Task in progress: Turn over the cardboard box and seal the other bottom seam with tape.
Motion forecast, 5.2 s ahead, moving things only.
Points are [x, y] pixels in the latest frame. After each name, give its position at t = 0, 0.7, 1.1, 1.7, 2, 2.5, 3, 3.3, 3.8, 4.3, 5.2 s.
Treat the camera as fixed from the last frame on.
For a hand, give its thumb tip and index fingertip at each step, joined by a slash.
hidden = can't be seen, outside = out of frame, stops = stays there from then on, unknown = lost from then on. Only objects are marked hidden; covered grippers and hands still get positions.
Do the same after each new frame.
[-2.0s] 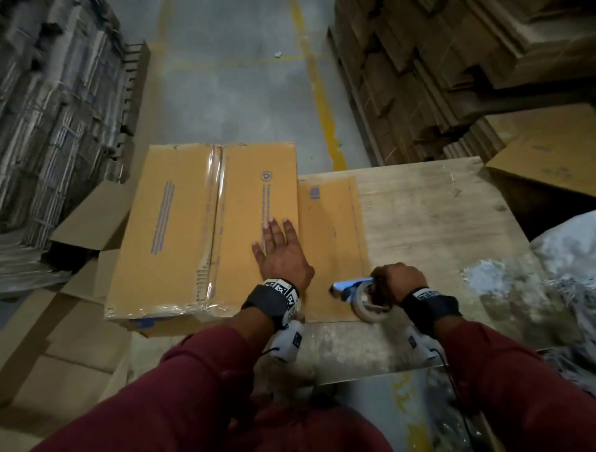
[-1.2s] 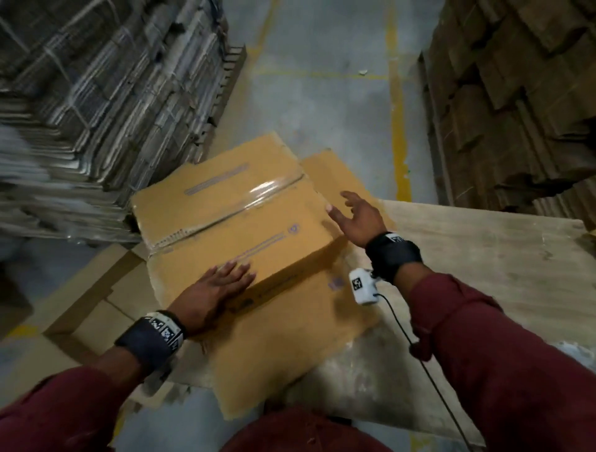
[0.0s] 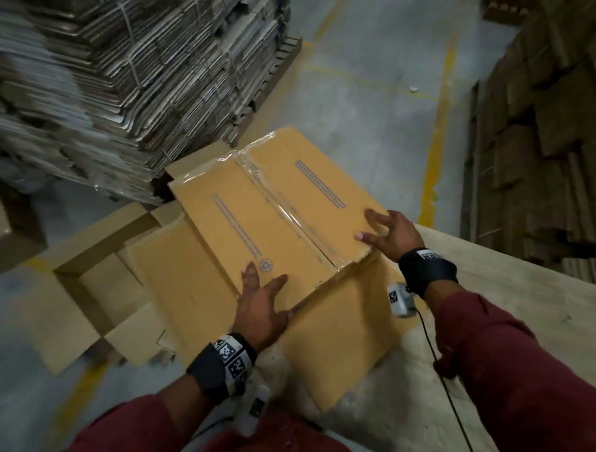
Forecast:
taped brown cardboard box: [279, 216] [330, 235] [332, 239] stops
blue tape dispenser with roll: hidden [477, 361] [466, 362] [491, 396] [473, 407] [316, 371] [271, 388] [257, 372] [260, 368] [320, 355] [321, 333]
left hand: [298, 311]/[284, 271] [281, 323]/[282, 289] [360, 340]/[352, 284] [396, 360]/[377, 299] [426, 346]/[395, 337] [243, 327]/[295, 336] [256, 350]/[260, 343] [237, 331]/[237, 329] [228, 325]/[231, 319] [212, 328]/[203, 324] [225, 303]/[217, 304]
right hand: [354, 234]/[368, 210] [387, 321]/[401, 285] [469, 364]/[501, 334] [494, 392]/[488, 373] [458, 394]/[444, 344] [322, 380]/[310, 321] [286, 395]/[277, 337] [281, 374]/[269, 314] [297, 368]/[262, 340] [341, 360]/[313, 333] [344, 337]/[318, 315]

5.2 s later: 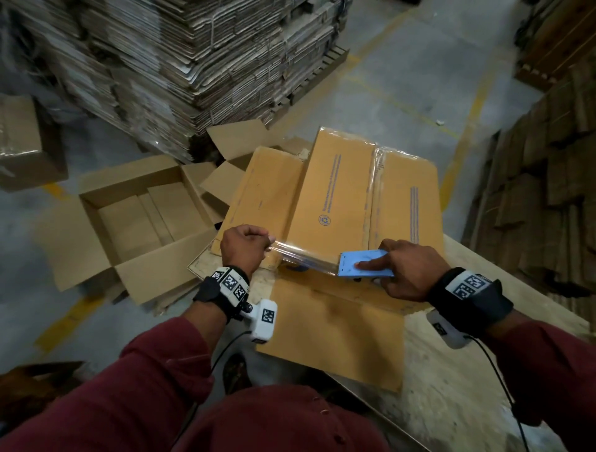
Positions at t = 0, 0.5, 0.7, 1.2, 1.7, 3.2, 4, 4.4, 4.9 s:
blue tape dispenser with roll: [365, 266] [361, 267] [361, 269] [359, 263] [360, 263] [422, 273] [433, 280] [437, 283] [515, 300]
left hand: [272, 237]/[266, 236] [280, 247]/[272, 246] [283, 250]/[275, 250] [285, 248]/[267, 263] [268, 229]/[290, 239] [322, 282]/[332, 249] [323, 289]/[331, 243] [391, 312]/[391, 265] [389, 311]/[394, 265]
right hand: [377, 279]/[355, 261] [372, 285]/[349, 262] [377, 290]/[351, 270] [375, 279]/[351, 266] [370, 278]/[350, 265] [432, 290]/[403, 268] [442, 291]/[411, 276] [439, 291]/[417, 276] [512, 307]/[482, 291]

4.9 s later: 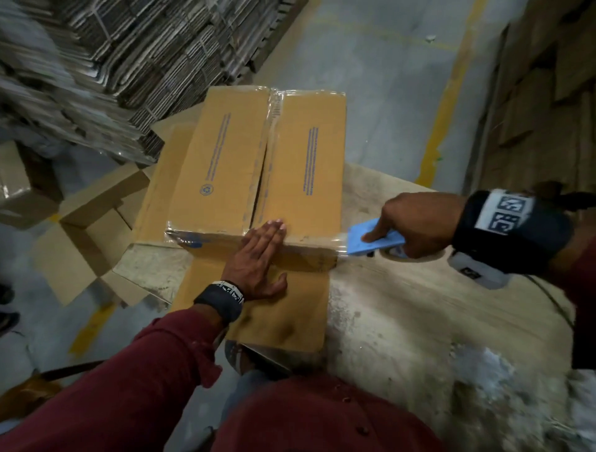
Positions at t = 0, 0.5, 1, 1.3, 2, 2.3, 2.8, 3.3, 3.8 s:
taped brown cardboard box: [261, 172] [261, 172] [261, 176] [266, 178] [277, 170] [276, 167] [254, 180] stops
blue tape dispenser with roll: [380, 240] [422, 247] [378, 259] [363, 259] [376, 287] [375, 275] [393, 270] stops
left hand: [286, 276]/[281, 227] [286, 279]/[283, 227] [296, 272]/[285, 228] [324, 278]/[339, 237] [357, 281]/[346, 258] [350, 240]/[348, 233] [321, 241]/[344, 230] stops
right hand: [386, 248]/[358, 236] [434, 255]/[398, 242] [401, 264]/[371, 254] [388, 257]/[360, 250] [393, 282]/[374, 274] [380, 275]/[374, 260] [323, 281]/[346, 254] [288, 260]/[331, 252] [341, 245]/[348, 243]

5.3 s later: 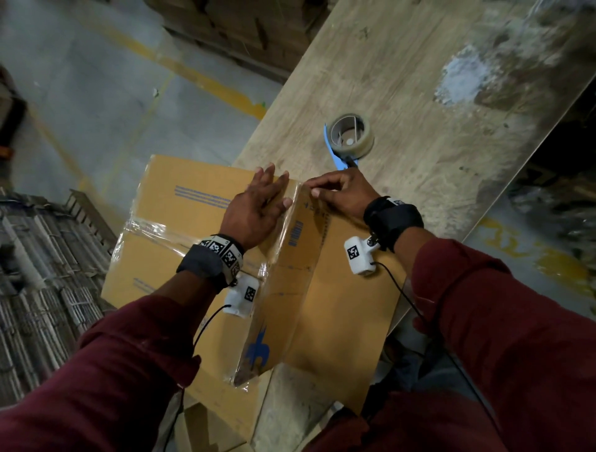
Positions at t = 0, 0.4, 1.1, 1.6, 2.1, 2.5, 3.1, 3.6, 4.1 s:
taped brown cardboard box: [219, 256] [216, 259] [214, 265] [203, 260] [199, 270] [202, 264] stops
left hand: [289, 198]/[285, 172] [288, 197]/[285, 171] [288, 198]/[284, 171] [261, 242]/[252, 223] [217, 369]/[213, 331] [233, 399]/[217, 329] [243, 381]/[216, 326] [245, 366]/[218, 325] [229, 378]/[214, 331]
right hand: [314, 194]/[308, 185] [302, 194]/[305, 188] [282, 227]/[297, 177] [276, 257]/[298, 174] [260, 291]/[251, 236] [246, 337]/[239, 290] [229, 377]/[214, 306] [253, 376]/[225, 308] [245, 381]/[229, 314]

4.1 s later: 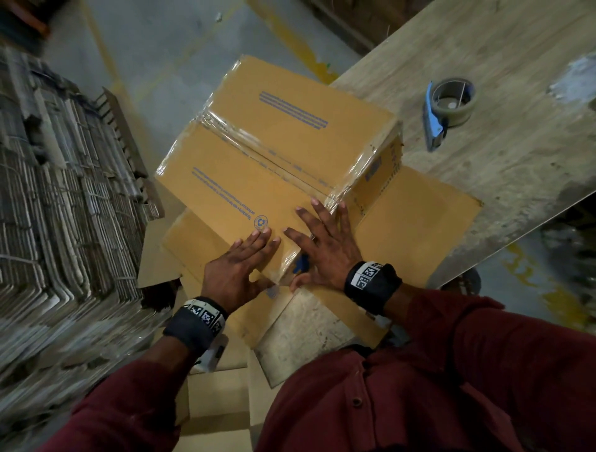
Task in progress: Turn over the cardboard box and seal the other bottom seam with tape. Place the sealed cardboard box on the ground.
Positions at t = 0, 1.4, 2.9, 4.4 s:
taped brown cardboard box: [279, 168] [111, 141] [192, 213] [151, 277]
left hand: [277, 281]/[273, 236] [203, 216]/[225, 205] [250, 257]/[208, 230] [183, 337]/[172, 336]
right hand: [290, 289]/[288, 227] [196, 46]/outside [262, 169]/[277, 124] [283, 202]/[271, 187]

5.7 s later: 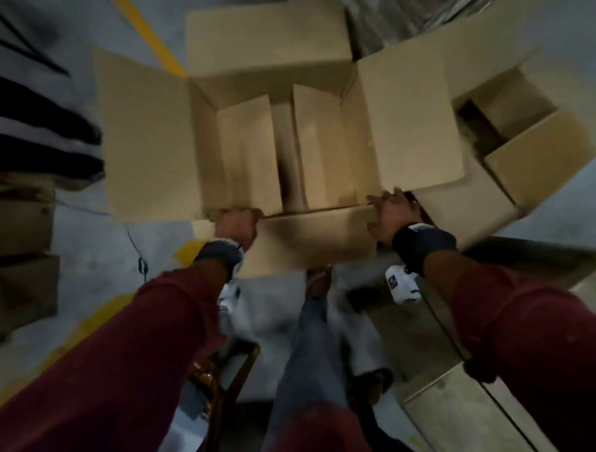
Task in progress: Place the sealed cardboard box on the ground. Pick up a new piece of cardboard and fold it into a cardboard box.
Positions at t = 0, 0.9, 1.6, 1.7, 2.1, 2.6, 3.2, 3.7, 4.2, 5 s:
taped brown cardboard box: [284, 149] [265, 125] stops
left hand: [255, 224]/[261, 215] outside outside outside outside outside unknown
right hand: [369, 224]/[368, 197] outside outside outside outside outside unknown

